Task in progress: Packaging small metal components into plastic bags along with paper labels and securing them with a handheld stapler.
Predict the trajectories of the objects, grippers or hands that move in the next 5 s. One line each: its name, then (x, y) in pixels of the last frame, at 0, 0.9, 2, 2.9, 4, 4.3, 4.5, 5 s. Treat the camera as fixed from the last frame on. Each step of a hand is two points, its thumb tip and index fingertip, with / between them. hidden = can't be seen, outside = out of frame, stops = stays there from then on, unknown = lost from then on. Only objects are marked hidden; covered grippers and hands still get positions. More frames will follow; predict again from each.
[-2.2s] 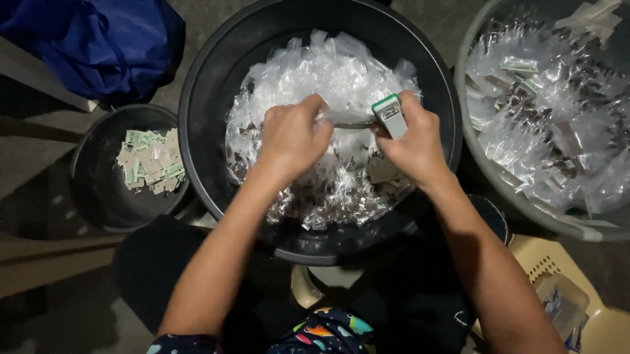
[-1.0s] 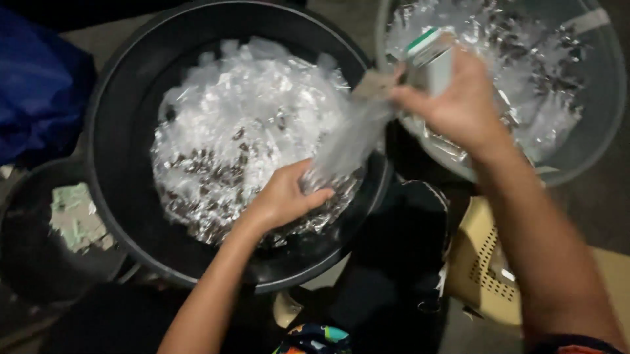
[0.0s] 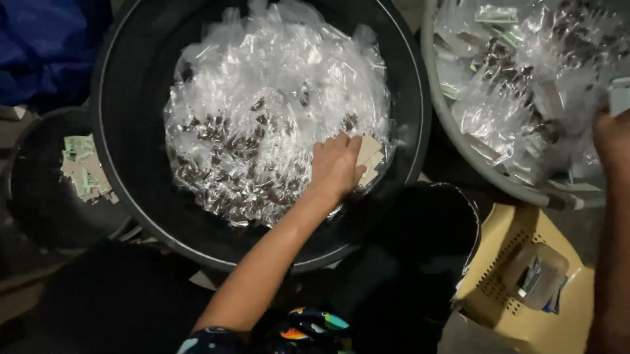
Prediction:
green and white stapler: (619, 98) (399, 36) (322, 72) (340, 91) (373, 67) (446, 48) (447, 47) (414, 57)
bunch of filled plastic bags with paper label: hidden (334, 43) (277, 96) (254, 127) (303, 102) (367, 60) (367, 63) (343, 75)
left hand: (364, 168)/(357, 140) (211, 47)/(216, 51) (230, 77)/(225, 81) (265, 137)/(258, 120) (316, 100)/(305, 75) outside/(252, 4) (265, 30)/(260, 31) (232, 14)/(222, 21)
right hand: (600, 95)/(615, 93) (360, 48)/(391, 12) (293, 101)/(308, 75) (286, 114)/(313, 85) (322, 94)/(343, 64) (391, 57)/(420, 43) (396, 58)/(420, 53) (366, 69)/(395, 65)

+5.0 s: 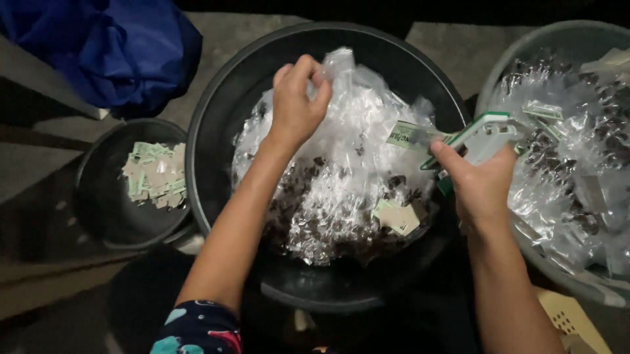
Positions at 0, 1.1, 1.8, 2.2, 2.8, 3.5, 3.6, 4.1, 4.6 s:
green and white stapler: (479, 141) (470, 152) (472, 133) (417, 144) (510, 129) (432, 141) (404, 141) (429, 153) (423, 157)
bunch of filled plastic bags with paper label: (411, 143) (374, 175) (372, 173) (379, 193) (435, 130) (367, 154) (346, 157) (334, 164) (351, 181)
left hand: (327, 80)/(319, 84) (394, 168)/(392, 124) (364, 172)/(362, 161) (373, 194)/(374, 185) (302, 104)/(303, 112) (309, 108)/(299, 109) (324, 117)/(313, 114) (362, 174)/(344, 123) (340, 178)/(351, 172)
right hand: (434, 142)/(461, 143) (404, 160)/(425, 150) (426, 116)/(437, 115) (391, 135)/(403, 151) (462, 131)/(494, 120) (391, 152)/(406, 139) (368, 153)/(384, 139) (367, 159)/(396, 144) (371, 166)/(393, 150)

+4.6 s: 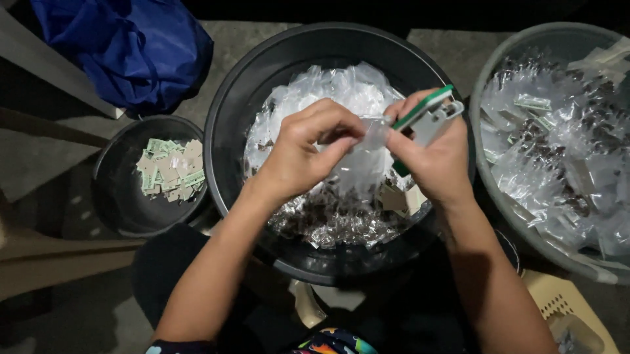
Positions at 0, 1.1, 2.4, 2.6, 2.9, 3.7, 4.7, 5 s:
green and white stapler: (427, 118) (404, 86) (422, 129) (391, 148) (427, 131) (424, 154) (438, 147) (436, 149)
bunch of filled plastic bags with paper label: (364, 143) (360, 142) (371, 131) (368, 133) (364, 132) (373, 131) (381, 140) (380, 141)
left hand: (354, 140)/(365, 132) (355, 139)/(350, 133) (394, 181)/(345, 104) (363, 163)/(357, 134) (340, 141)/(348, 135) (365, 147)/(363, 129) (384, 163)/(378, 141) (398, 168)/(375, 121)
right hand: (382, 129)/(401, 114) (391, 71)/(393, 93) (375, 140)/(402, 126) (369, 151)/(386, 141) (391, 140)/(406, 133) (384, 163)/(400, 151) (399, 151)/(413, 146) (398, 152)/(415, 149)

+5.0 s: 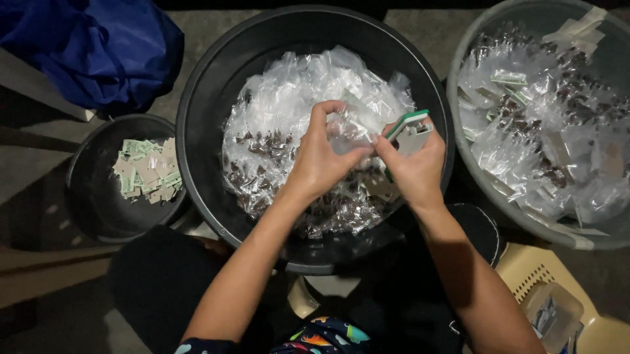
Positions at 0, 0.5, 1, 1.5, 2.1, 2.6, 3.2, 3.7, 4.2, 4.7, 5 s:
green and white stapler: (411, 132) (402, 134) (389, 150) (397, 137) (386, 146) (590, 72) (550, 122) (411, 135) (449, 91) (464, 84) (451, 92)
bunch of filled plastic bags with paper label: (354, 128) (350, 127) (344, 146) (354, 154) (348, 160) (485, 123) hidden hidden hidden hidden hidden
bunch of filled plastic bags with paper label: hidden hidden hidden hidden hidden hidden hidden (372, 168) (394, 92) (404, 78) (397, 89)
left hand: (374, 153)/(347, 107) (354, 156)/(341, 101) (357, 159)/(330, 97) (346, 148)/(340, 137) (344, 170)/(352, 126) (357, 201)/(364, 189) (368, 191)/(375, 182) (365, 163)/(366, 168) (326, 106)/(325, 114) (324, 139)/(318, 136) (314, 123)/(314, 140)
right hand: (374, 137)/(390, 133) (369, 139)/(386, 132) (363, 154)/(374, 141) (366, 151)/(380, 143) (363, 161)/(382, 126) (528, 90)/(539, 81) (530, 120)/(559, 114) (391, 155)/(402, 128) (411, 96)/(433, 83) (420, 89)/(444, 80) (413, 95)/(430, 86)

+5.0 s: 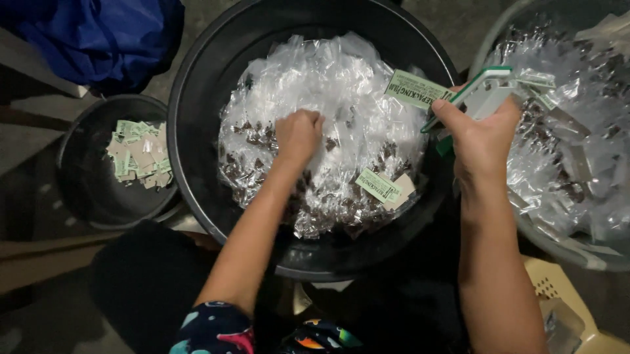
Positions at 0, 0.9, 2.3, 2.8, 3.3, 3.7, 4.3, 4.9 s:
green and white stapler: (479, 100) (433, 120) (467, 92) (499, 96) (420, 96) (430, 102) (428, 110) (389, 107)
bunch of filled plastic bags with paper label: (417, 91) (351, 135) (392, 103) (427, 97) (363, 106) (353, 125) (355, 131) (360, 161)
left hand: (322, 118)/(321, 137) (370, 132)/(367, 110) (368, 63)/(362, 55) (320, 80)/(317, 83) (358, 155)/(344, 134) (349, 114)/(352, 108) (351, 135)/(349, 122) (368, 169)/(361, 159)
right hand: (435, 101)/(456, 92) (373, 138)/(401, 118) (412, 105)/(439, 91) (450, 99)/(469, 91) (385, 109)/(405, 91) (376, 115)/(397, 105) (380, 121)/(401, 113) (367, 97)/(379, 115)

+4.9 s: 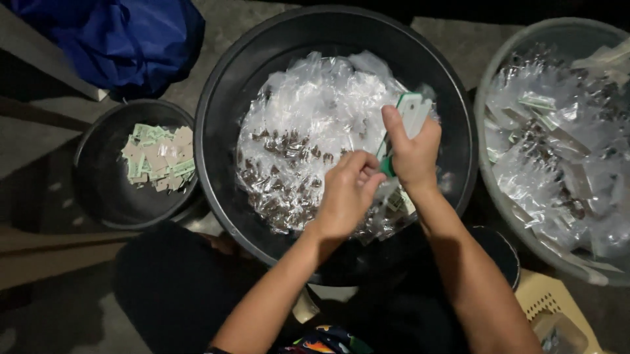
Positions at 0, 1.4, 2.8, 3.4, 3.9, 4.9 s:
green and white stapler: (408, 120) (483, 116) (454, 123) (453, 95) (448, 100) (429, 134)
bunch of filled plastic bags with paper label: (379, 169) (421, 114) (380, 134) (382, 151) (362, 143) (371, 134)
left hand: (386, 177)/(381, 168) (310, 87)/(311, 93) (387, 144)/(393, 123) (393, 148)/(386, 137) (369, 146)/(359, 135) (387, 162)/(351, 112)
right hand: (387, 110)/(396, 127) (437, 121)/(462, 110) (400, 129)/(427, 117) (429, 78)/(430, 98) (441, 69)/(431, 87) (391, 144)/(406, 132)

